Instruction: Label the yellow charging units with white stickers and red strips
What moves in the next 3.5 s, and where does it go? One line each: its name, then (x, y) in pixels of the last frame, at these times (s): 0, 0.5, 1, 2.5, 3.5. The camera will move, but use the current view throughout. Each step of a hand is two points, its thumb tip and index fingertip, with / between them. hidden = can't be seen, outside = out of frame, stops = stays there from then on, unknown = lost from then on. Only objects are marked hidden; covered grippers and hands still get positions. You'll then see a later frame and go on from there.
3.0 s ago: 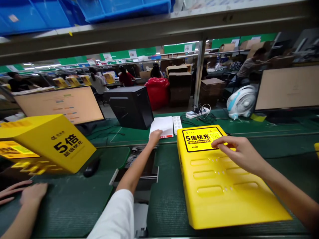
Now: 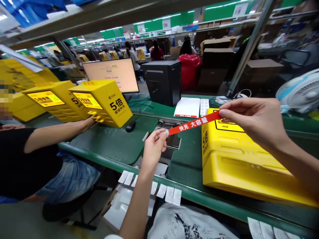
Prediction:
red printed sticker strip: (194, 123) (237, 117) (251, 125) (242, 130) (241, 131)
left hand: (170, 132)/(169, 131) (208, 119)/(203, 115) (227, 122)/(221, 123) (220, 126)/(221, 128) (218, 128)/(219, 129)
right hand: (220, 113)/(220, 110) (277, 112)/(276, 111) (287, 125)/(288, 125) (265, 132)/(268, 131) (264, 131)/(268, 132)

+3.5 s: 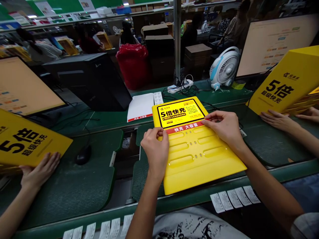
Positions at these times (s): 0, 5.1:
left hand: (163, 132)/(165, 133) (186, 117)/(186, 115)
right hand: (201, 121)/(204, 119) (184, 139)/(183, 130)

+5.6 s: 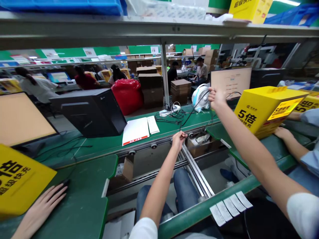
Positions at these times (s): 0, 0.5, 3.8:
black power cable: (192, 113) (191, 133) hidden
right hand: (205, 86)/(203, 93) (195, 133)/(197, 133) (190, 147)/(191, 149)

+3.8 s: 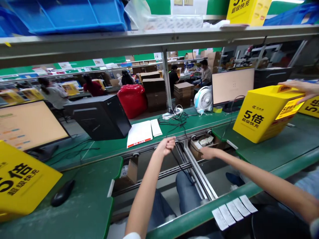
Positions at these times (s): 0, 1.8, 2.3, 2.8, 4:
black power cable: hidden (233, 166) (191, 137) stops
red printed sticker strip: hidden hidden (138, 146) (137, 144) (160, 170)
right hand: (191, 149)/(193, 151) (248, 183)/(244, 180) (145, 144)/(145, 140) (143, 140)/(144, 139) (163, 166)/(161, 156)

